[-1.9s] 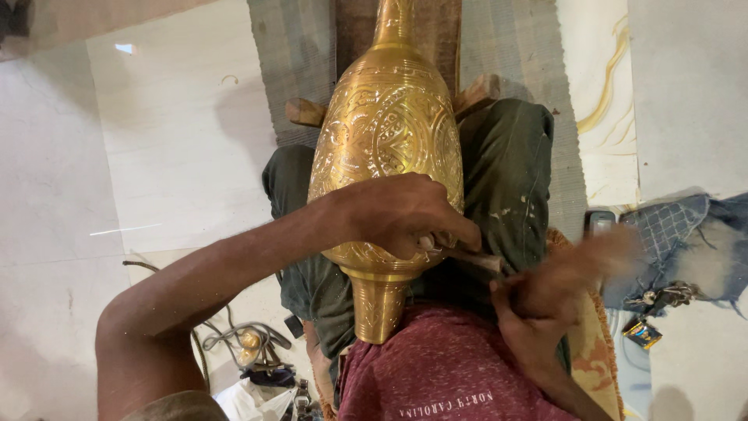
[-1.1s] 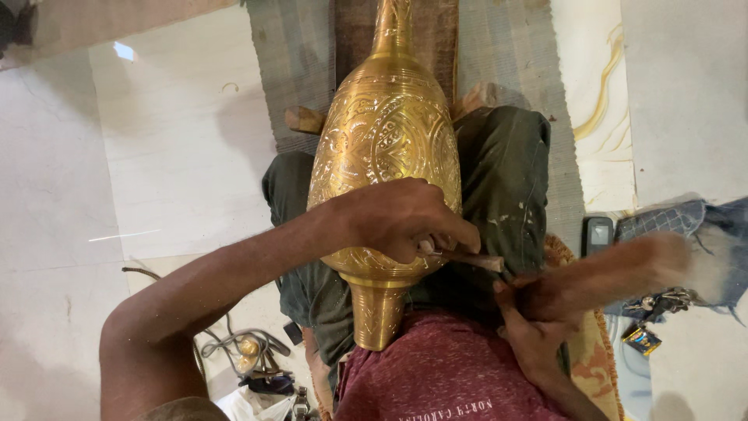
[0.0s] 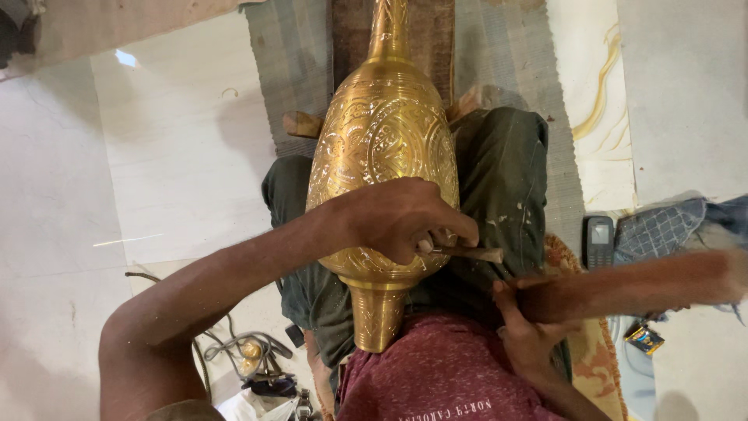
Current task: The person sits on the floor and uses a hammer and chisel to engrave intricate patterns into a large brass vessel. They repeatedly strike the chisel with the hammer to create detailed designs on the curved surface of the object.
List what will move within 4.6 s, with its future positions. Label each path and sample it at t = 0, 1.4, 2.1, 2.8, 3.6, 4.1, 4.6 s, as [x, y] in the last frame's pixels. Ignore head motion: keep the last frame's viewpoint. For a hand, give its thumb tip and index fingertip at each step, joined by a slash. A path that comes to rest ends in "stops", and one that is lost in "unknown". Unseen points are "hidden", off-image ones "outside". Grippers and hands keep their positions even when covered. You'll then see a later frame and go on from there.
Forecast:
wooden mallet stick: [631, 288] [632, 286] [600, 275] [577, 237] [585, 281] [635, 298] [622, 274]
metal chisel: [469, 253] [472, 248] [470, 256] [479, 241] [472, 262] stops
right hand: [495, 286]/[501, 283] [502, 281]/[508, 279] [489, 280]/[501, 273] [504, 278]/[518, 276] [490, 275]/[507, 272] [487, 282]/[505, 274] [493, 282]/[500, 275]

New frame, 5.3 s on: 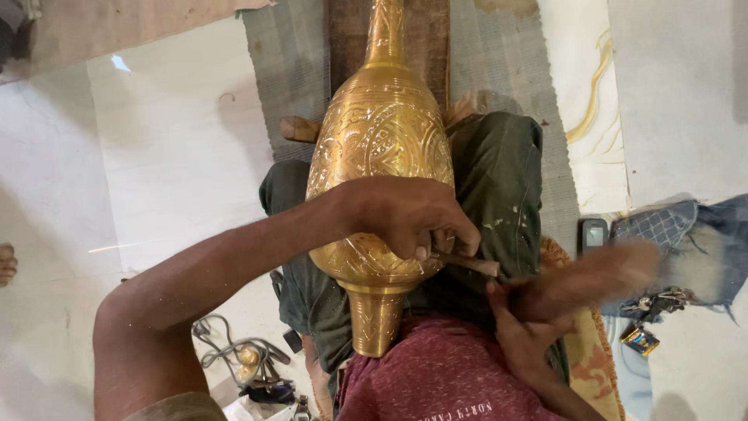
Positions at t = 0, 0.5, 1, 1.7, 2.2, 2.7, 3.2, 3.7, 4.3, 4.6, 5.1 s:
wooden mallet stick: [584, 282] [581, 259] [612, 278] [583, 268] [584, 264] [625, 265] [577, 244] [561, 257] [530, 243] [556, 248] [554, 247]
metal chisel: [465, 262] [470, 260] [472, 257] [466, 256] [471, 253] [467, 252] [472, 248] [472, 252] [471, 249] stops
left hand: [421, 254]/[471, 253] [427, 255]/[473, 251] [426, 253]/[475, 248] [420, 252]/[465, 247] [425, 250]/[468, 246] [422, 250]/[464, 243] [430, 248]/[466, 243] [426, 249]/[472, 242] [428, 247]/[473, 242] [432, 246]/[475, 242] [435, 245]/[475, 238]

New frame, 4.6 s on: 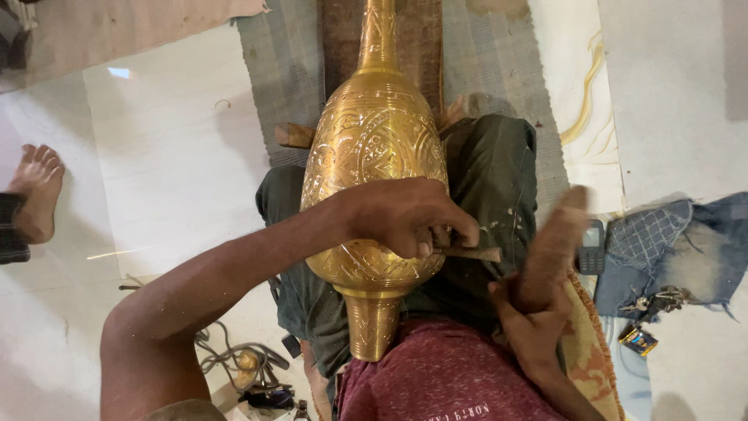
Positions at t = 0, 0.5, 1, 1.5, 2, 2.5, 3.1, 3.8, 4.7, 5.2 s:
wooden mallet stick: [552, 249] [550, 248] [563, 240] [602, 238] [538, 222] [496, 219] [525, 205] [506, 219] [525, 215] [504, 236]
metal chisel: [467, 251] [469, 248] [469, 245] [471, 241] [448, 188] [427, 232] [428, 235] [431, 237] [436, 238] [437, 241]
left hand: [428, 250]/[470, 245] [431, 248]/[471, 241] [430, 242]/[469, 236] [429, 242]/[468, 236] [427, 220]/[449, 181] [392, 259]/[421, 228] [388, 265]/[419, 227] [390, 270]/[423, 226] [418, 271]/[431, 227] [421, 275]/[435, 231]
right hand: [493, 277]/[506, 274] [490, 276]/[503, 268] [498, 276]/[508, 269] [497, 284]/[508, 276] [499, 279]/[512, 262] [500, 278]/[521, 227] [556, 277]/[568, 211] [540, 275]/[544, 199] [541, 292]/[553, 223] [530, 295]/[541, 237]

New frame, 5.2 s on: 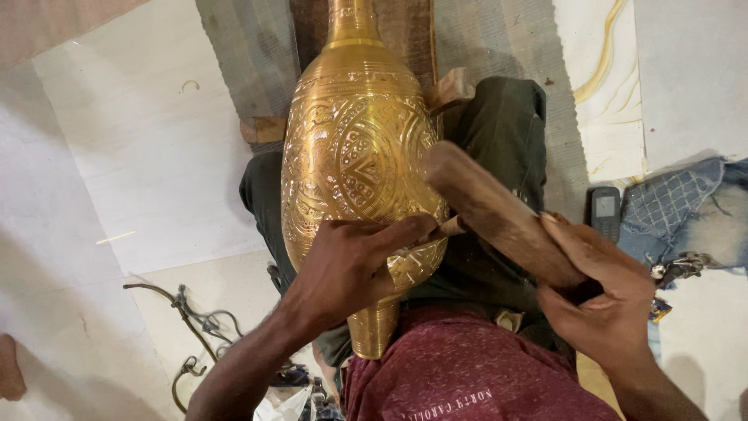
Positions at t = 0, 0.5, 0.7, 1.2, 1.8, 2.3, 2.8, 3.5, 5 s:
wooden mallet stick: [508, 219] [499, 225] [512, 228] [503, 243] [547, 258] [526, 234] [495, 217] [520, 231] [516, 217]
metal chisel: [435, 234] [437, 237] [441, 238] [436, 244] [443, 248] [428, 239] [424, 235] [433, 238] [417, 226]
left hand: [419, 271]/[432, 224] [402, 265]/[437, 223] [391, 261]/[435, 229] [383, 255]/[434, 236] [406, 256]/[440, 236] [378, 257]/[421, 229] [369, 260]/[417, 223] [385, 256]/[424, 222] [374, 261]/[412, 215]
right hand: [537, 281]/[550, 221] [529, 287]/[552, 222] [529, 285]/[552, 223] [530, 295]/[557, 242] [510, 310]/[543, 262] [520, 301]/[548, 242] [534, 275]/[546, 213] [534, 289]/[552, 230] [571, 265]/[577, 202]

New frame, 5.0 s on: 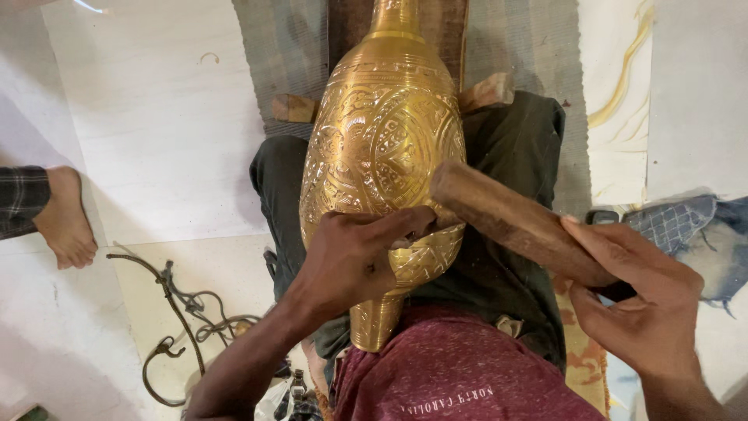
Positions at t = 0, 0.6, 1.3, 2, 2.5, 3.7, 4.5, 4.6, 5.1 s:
wooden mallet stick: [526, 227] [666, 164] [539, 196] [509, 209] [548, 215] [542, 221] [590, 217] [541, 238] [541, 233]
metal chisel: [430, 225] [430, 222] [401, 206] [420, 223] [418, 219] [420, 218] [428, 219] [432, 219] [437, 218]
left hand: [382, 255]/[427, 213] [375, 252]/[418, 213] [384, 239]/[398, 202] [379, 250]/[413, 209] [379, 250]/[412, 208] [393, 255]/[411, 208] [399, 253]/[421, 207] [402, 255]/[423, 206] [395, 245]/[429, 203]
right hand: [574, 279]/[589, 218] [566, 271]/[576, 207] [552, 263]/[571, 193] [536, 270]/[554, 211] [583, 271]/[593, 198] [581, 271]/[590, 206] [569, 286]/[578, 229] [573, 283]/[585, 229] [576, 282]/[593, 229]

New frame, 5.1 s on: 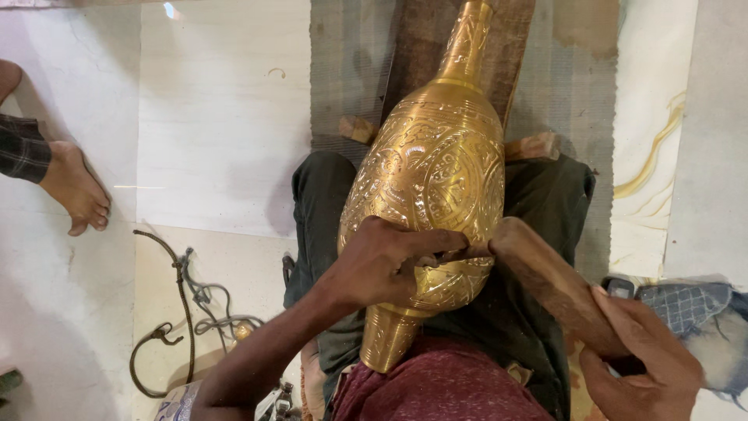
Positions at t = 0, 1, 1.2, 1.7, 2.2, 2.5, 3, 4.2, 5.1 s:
wooden mallet stick: [559, 288] [570, 281] [576, 278] [581, 280] [619, 277] [563, 284] [538, 279] [551, 284] [573, 283]
metal chisel: [463, 254] [475, 251] [478, 246] [479, 247] [464, 246] [459, 250] [449, 248] stops
left hand: [417, 272]/[458, 238] [415, 263]/[475, 235] [418, 263]/[475, 231] [417, 260]/[476, 232] [413, 270]/[456, 232] [406, 266]/[451, 234] [401, 262]/[445, 233] [395, 260]/[443, 237] [390, 264]/[438, 232]
right hand: [588, 343]/[611, 292] [588, 333]/[618, 281] [591, 334]/[618, 279] [591, 333]/[616, 281] [572, 335]/[595, 285] [570, 330]/[598, 278] [572, 338]/[591, 283] [564, 334]/[577, 288] [563, 325]/[592, 281]

